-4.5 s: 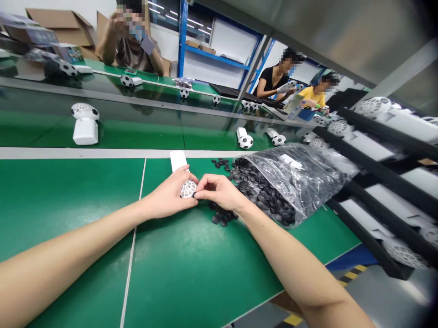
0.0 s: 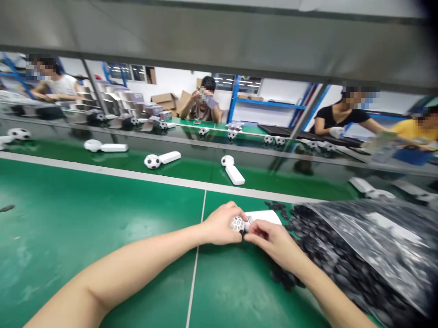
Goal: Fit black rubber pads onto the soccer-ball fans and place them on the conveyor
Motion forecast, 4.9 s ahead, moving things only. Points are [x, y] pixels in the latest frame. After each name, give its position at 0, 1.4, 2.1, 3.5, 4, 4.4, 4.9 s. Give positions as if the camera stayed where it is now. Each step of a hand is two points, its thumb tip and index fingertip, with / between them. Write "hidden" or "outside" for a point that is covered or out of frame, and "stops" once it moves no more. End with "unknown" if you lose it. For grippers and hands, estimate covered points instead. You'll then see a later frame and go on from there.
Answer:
white soccer-ball fan: [246, 221] [249, 172] stops
white soccer-ball fan: [104, 147] [104, 147] hidden [141, 147] [161, 164] [186, 183] [236, 224]
left hand: [238, 238]/[246, 223] [199, 164]/[195, 160] unknown
right hand: [245, 236]/[252, 241] [249, 244]/[247, 244] [239, 244]/[240, 238] [266, 226]/[264, 218] [264, 222]/[264, 215] [269, 224]/[267, 221] [274, 221]/[267, 218]

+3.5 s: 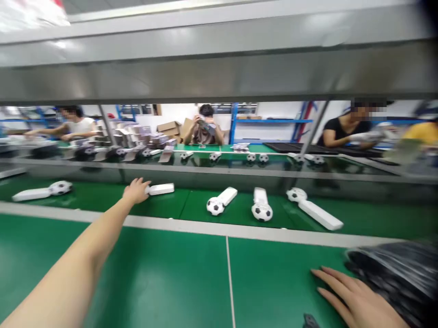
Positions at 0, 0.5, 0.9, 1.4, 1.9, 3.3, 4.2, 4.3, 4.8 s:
white soccer-ball fan: [149, 190] [175, 213] [210, 245] outside outside outside [295, 324] [296, 326] [291, 318]
black rubber pad: hidden hidden hidden hidden [310, 300] outside [266, 307] stops
black rubber pad: hidden hidden hidden hidden hidden hidden [303, 322] outside outside
right hand: [317, 285]/[310, 270] [318, 285]/[312, 270] [325, 286]/[319, 280] [332, 281]/[317, 273] [323, 305]/[311, 301] outside outside/[306, 325] outside outside

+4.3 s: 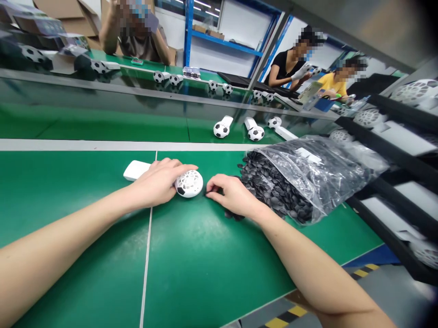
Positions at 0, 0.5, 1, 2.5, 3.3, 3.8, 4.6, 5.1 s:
white soccer-ball fan: [177, 180] [177, 179] [179, 178] [186, 177] [189, 177] [191, 177] [194, 176] [197, 183]
black rubber pad: [207, 193] [198, 191] [195, 191] [178, 192] [181, 194] [181, 192] hidden hidden
black rubber pad: hidden hidden hidden [208, 188] [196, 195] [196, 195] [189, 193] [179, 191]
black rubber pad: hidden hidden hidden hidden hidden hidden [216, 178] [197, 189]
left hand: [172, 183]/[196, 168] [186, 200]/[196, 168] [201, 200]/[196, 175] [188, 200]/[202, 182] [198, 202]/[205, 183] [200, 202]/[204, 179] [197, 201]/[196, 177] [187, 199]/[197, 178]
right hand: [208, 194]/[207, 193] [201, 193]/[196, 193] [195, 193]/[197, 186] [208, 190]/[208, 191] [196, 196]/[201, 194] [216, 168]/[220, 172] [218, 181]/[213, 179] [202, 192]/[197, 192]

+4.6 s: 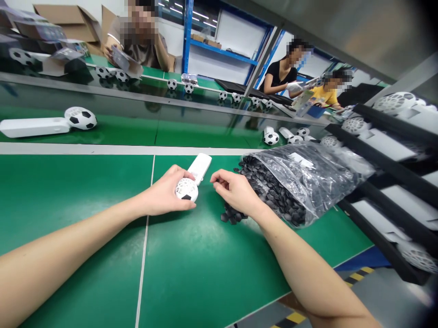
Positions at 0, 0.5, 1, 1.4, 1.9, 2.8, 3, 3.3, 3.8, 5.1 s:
white soccer-ball fan: [192, 180] [194, 186] [196, 185] [197, 185] [191, 144] [210, 121] stops
black rubber pad: [186, 197] [176, 195] [178, 195] [179, 196] hidden hidden hidden hidden hidden hidden
black rubber pad: [213, 182] [195, 193] [192, 196] [191, 197] [184, 155] hidden hidden hidden hidden hidden
left hand: [194, 205]/[194, 181] [185, 203]/[195, 182] [192, 200]/[194, 184] [192, 198]/[195, 183] [184, 158]/[183, 144] [173, 144]/[164, 130] [171, 148]/[165, 137] [174, 162]/[168, 160] [182, 176]/[169, 188] [189, 184]/[184, 169]
right hand: [215, 185]/[210, 183] [199, 196]/[194, 196] [192, 196]/[196, 197] [192, 196]/[197, 195] [197, 188]/[197, 187] [198, 196]/[197, 188] [198, 196]/[197, 188] [198, 197]/[197, 188] [199, 196]/[196, 188] [221, 181]/[217, 178]

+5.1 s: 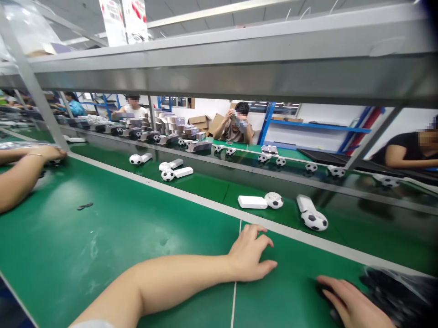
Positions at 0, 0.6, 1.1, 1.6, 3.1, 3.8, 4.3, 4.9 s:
white soccer-ball fan: [175, 173] [202, 179] [212, 181] stops
white soccer-ball fan: [170, 166] [170, 166] [187, 164] [196, 181] [308, 298] [319, 296] [316, 293] [308, 286]
black rubber pad: hidden hidden hidden hidden [293, 294] [271, 279] stops
black rubber pad: hidden hidden hidden hidden hidden [324, 298] [317, 297] [307, 294]

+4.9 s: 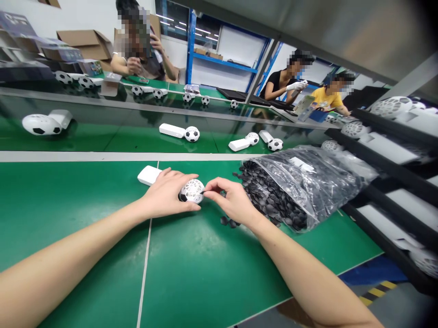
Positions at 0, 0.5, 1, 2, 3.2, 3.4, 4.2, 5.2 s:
white soccer-ball fan: [181, 186] [182, 186] [186, 189] [192, 185] [194, 181] [195, 183] [199, 189] [198, 190]
black rubber pad: [203, 192] [198, 197] [197, 203] [184, 202] hidden hidden hidden hidden
black rubber pad: hidden hidden hidden [201, 200] [185, 196] [184, 195] [182, 200] hidden
left hand: [199, 209]/[198, 177] [202, 202]/[197, 180] [202, 212]/[201, 184] [203, 213]/[207, 187] [191, 202]/[198, 180] [190, 201]/[197, 180] [200, 208]/[202, 191] [193, 202]/[198, 191]
right hand: [206, 193]/[204, 194] [200, 198]/[200, 185] [220, 175]/[220, 173] [205, 199]/[202, 200] [228, 185]/[226, 184] [230, 183]/[226, 185] [200, 199]/[196, 201] [200, 198]/[207, 196]

